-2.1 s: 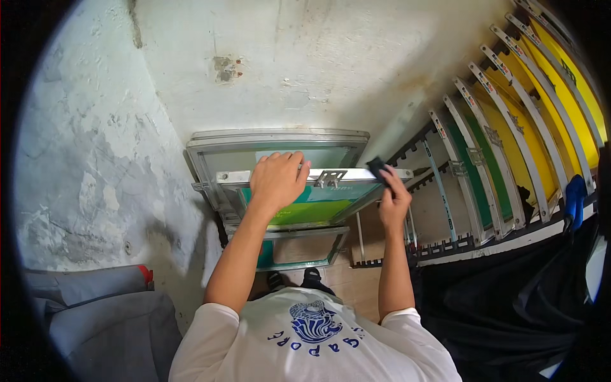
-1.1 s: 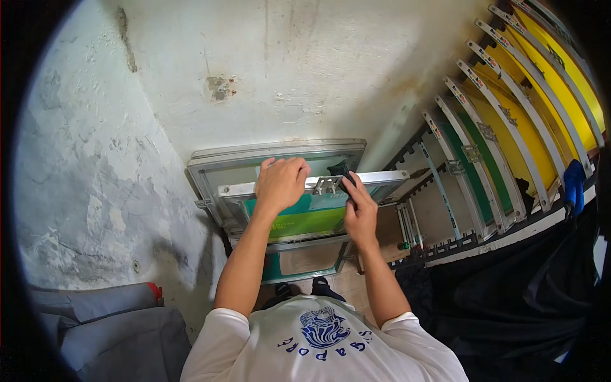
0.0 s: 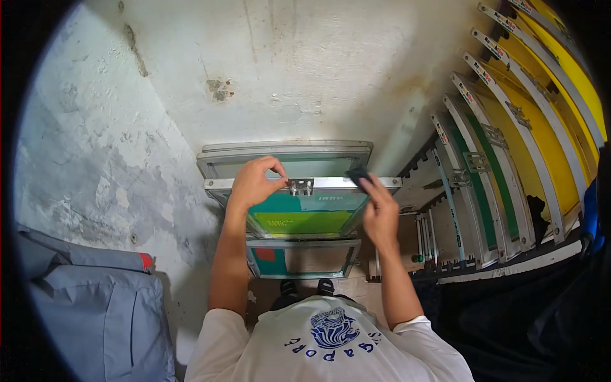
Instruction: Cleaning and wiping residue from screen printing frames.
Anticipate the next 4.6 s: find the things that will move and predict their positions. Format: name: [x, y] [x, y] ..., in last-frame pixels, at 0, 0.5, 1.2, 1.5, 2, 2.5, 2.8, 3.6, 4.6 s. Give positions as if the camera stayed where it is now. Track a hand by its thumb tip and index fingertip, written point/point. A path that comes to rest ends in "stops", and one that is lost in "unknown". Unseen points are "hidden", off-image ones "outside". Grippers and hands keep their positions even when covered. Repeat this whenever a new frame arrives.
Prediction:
black wiping cloth: [358, 177] [386, 173] [365, 172] [400, 174] [394, 163] [381, 157] [361, 159] stops
aluminium printing frame with teal and lime mesh: [303, 211] [293, 213] [310, 209] [314, 210] [311, 200] [304, 198] [295, 198] [290, 195] [288, 197]
left hand: [284, 183]/[280, 175] [277, 181]/[274, 175] [303, 180]/[299, 176] [313, 181]/[311, 177] [313, 168]/[311, 164] [301, 162]/[296, 160] [287, 158]/[280, 160] [274, 155]/[267, 156] [272, 154]/[263, 159]
right hand: [374, 199]/[365, 179] [395, 197]/[388, 173] [380, 199]/[372, 174] [399, 195]/[402, 175] [388, 185]/[395, 164] [380, 179]/[382, 159] [365, 183]/[364, 161] [364, 181]/[359, 159] [362, 184]/[358, 162]

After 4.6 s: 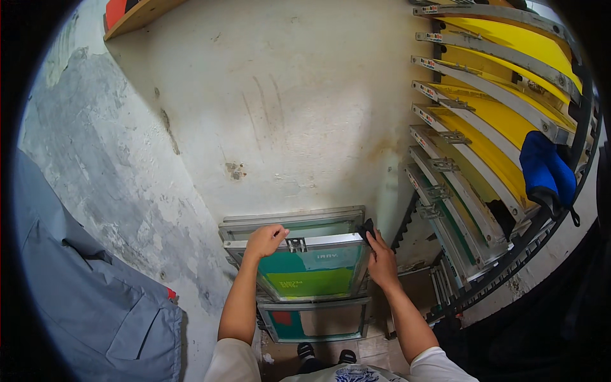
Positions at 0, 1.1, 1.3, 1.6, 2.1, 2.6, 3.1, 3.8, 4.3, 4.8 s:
black wiping cloth: [367, 229] [373, 242] [378, 252] [380, 264] [379, 270] [377, 271] [377, 270] [381, 267] [387, 256] [396, 247]
aluminium printing frame with teal and lime mesh: [305, 271] [308, 281] [310, 287] [316, 294] [316, 298] [315, 298] [313, 298] [316, 296] [318, 288] [323, 282]
left hand: [288, 232]/[281, 237] [291, 250]/[284, 252] [295, 260]/[289, 262] [301, 272]/[295, 276] [301, 278]/[295, 282] [299, 277]/[293, 280] [298, 277]/[292, 280] [301, 274]/[295, 278] [306, 268]/[301, 270] [314, 265]/[311, 262]
right hand: [375, 253]/[368, 232] [381, 267]/[376, 248] [386, 276]/[381, 256] [388, 286]/[384, 270] [386, 292]/[382, 275] [384, 294]/[380, 276] [383, 293]/[380, 275] [386, 291]/[383, 273] [391, 281]/[390, 262] [398, 270]/[398, 252]

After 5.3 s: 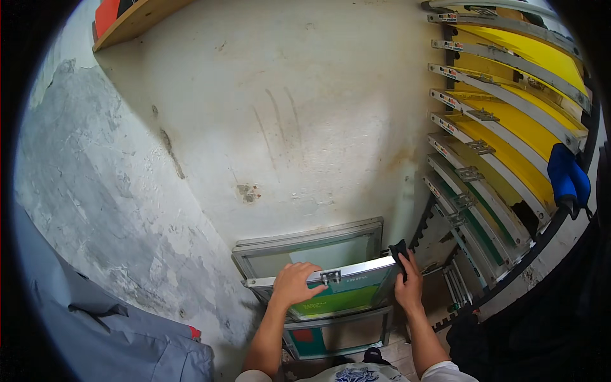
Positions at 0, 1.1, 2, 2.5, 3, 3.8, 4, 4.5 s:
black wiping cloth: [398, 251] [373, 259] [373, 254] [365, 255] [349, 257] [391, 244] [387, 245] [380, 249]
aluminium printing frame with teal and lime mesh: [331, 292] [324, 297] [340, 291] [340, 293] [332, 290] [319, 291] [315, 293] [313, 295]
left hand: [324, 286]/[318, 272] [312, 288]/[306, 276] [340, 282]/[334, 270] [339, 279]/[331, 266] [329, 281]/[322, 268] [303, 279]/[295, 265] [295, 281]/[285, 267] [287, 285]/[275, 272]
right hand: [403, 273]/[401, 255] [383, 282]/[375, 262] [384, 278]/[377, 257] [376, 283]/[368, 259] [364, 289]/[355, 264] [391, 273]/[385, 250] [393, 274]/[391, 251] [392, 278]/[383, 254]

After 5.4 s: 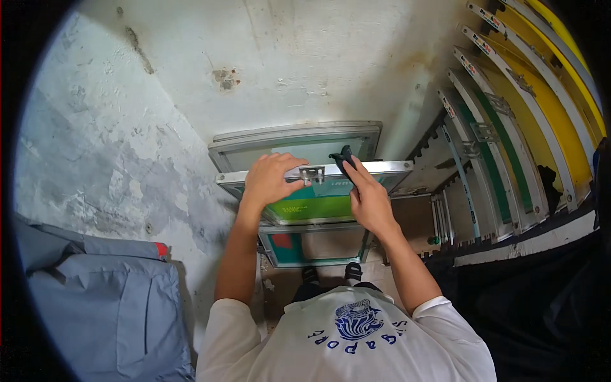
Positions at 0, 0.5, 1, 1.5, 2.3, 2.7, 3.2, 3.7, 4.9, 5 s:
black wiping cloth: [343, 159] [397, 150] [411, 149] [400, 148] [347, 152] [363, 156] [365, 161] [388, 162] [403, 163] [402, 164]
aluminium printing frame with teal and lime mesh: [313, 198] [319, 193] [318, 191] [318, 190] [305, 192] [297, 197] [299, 199] [312, 201] stops
left hand: [306, 185]/[302, 166] [312, 180]/[324, 156] [321, 177]/[337, 152] [320, 176]/[333, 152] [287, 182]/[311, 159] [273, 191]/[298, 168] [274, 194]/[299, 169] [302, 194]/[314, 172] [308, 193]/[335, 169] [307, 194]/[333, 170]
right hand: [357, 192]/[348, 164] [399, 179]/[399, 153] [408, 176]/[408, 152] [400, 175]/[399, 151] [365, 180]/[356, 156] [374, 180]/[368, 158] [378, 182]/[370, 161] [395, 187]/[391, 165] [402, 191]/[405, 166] [401, 192]/[403, 166]

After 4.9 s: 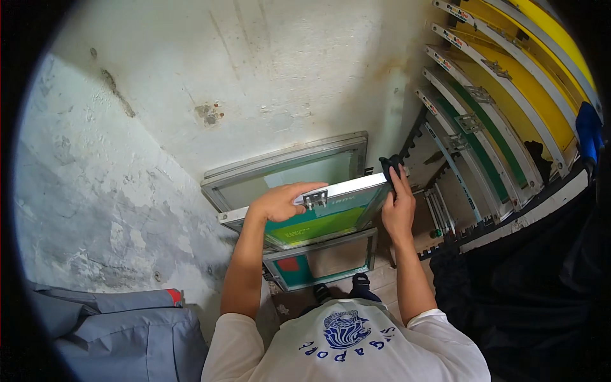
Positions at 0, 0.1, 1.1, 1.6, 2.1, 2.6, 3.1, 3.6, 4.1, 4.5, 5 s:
black wiping cloth: [390, 165] [390, 167] [355, 180] [364, 181] [339, 188] [349, 177] [332, 173] [315, 182] [333, 173] [319, 184] [332, 175]
aluminium printing frame with teal and lime mesh: [314, 219] [312, 219] [291, 228] [295, 229] [316, 224] [326, 216] [316, 211] [299, 216] [292, 216] [297, 220] [313, 214]
left hand: [303, 212]/[325, 183] [302, 213]/[324, 185] [259, 234]/[276, 207] [265, 235]/[280, 208] [307, 219]/[319, 196] [326, 206]/[339, 183] [317, 203]/[328, 179] [287, 208]/[296, 183] [268, 212]/[282, 185] [278, 214]/[291, 191] [309, 205]/[323, 180]
right hand: [395, 192]/[393, 168] [394, 194]/[392, 168] [370, 207]/[357, 184] [385, 204]/[371, 184] [369, 210]/[350, 188] [374, 200]/[360, 177] [358, 201]/[345, 179] [343, 206]/[327, 186] [356, 191]/[342, 174] [349, 201]/[332, 186] [365, 199]/[347, 177]

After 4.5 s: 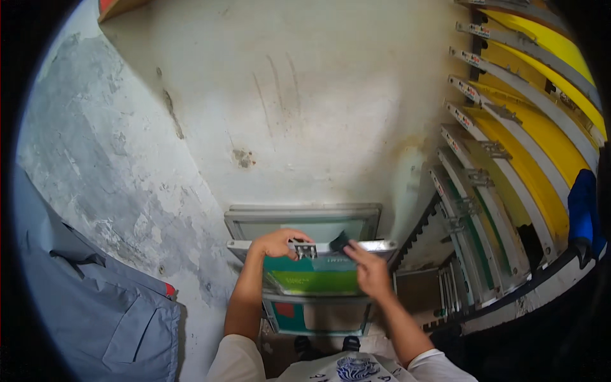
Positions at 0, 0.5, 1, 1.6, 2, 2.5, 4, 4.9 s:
black wiping cloth: [340, 243] [354, 236] [368, 234] [367, 230] [365, 226] [383, 230] [398, 233] [394, 230]
aluminium printing frame with teal and lime mesh: [311, 271] [327, 269] [334, 269] [335, 265] [327, 263] [308, 268] [318, 268] [316, 268]
left hand: [295, 260]/[313, 243] [326, 259]/[345, 239] [341, 255]/[354, 236] [333, 252]/[349, 236] [320, 249]/[328, 232] [283, 258]/[304, 241] [302, 260]/[327, 240] [301, 254]/[321, 239]
right hand: [364, 264]/[351, 246] [379, 265]/[367, 241] [378, 267]/[372, 241] [387, 260]/[378, 236] [375, 262]/[370, 236] [391, 256]/[388, 235] [407, 255]/[402, 236] [404, 253]/[399, 233]

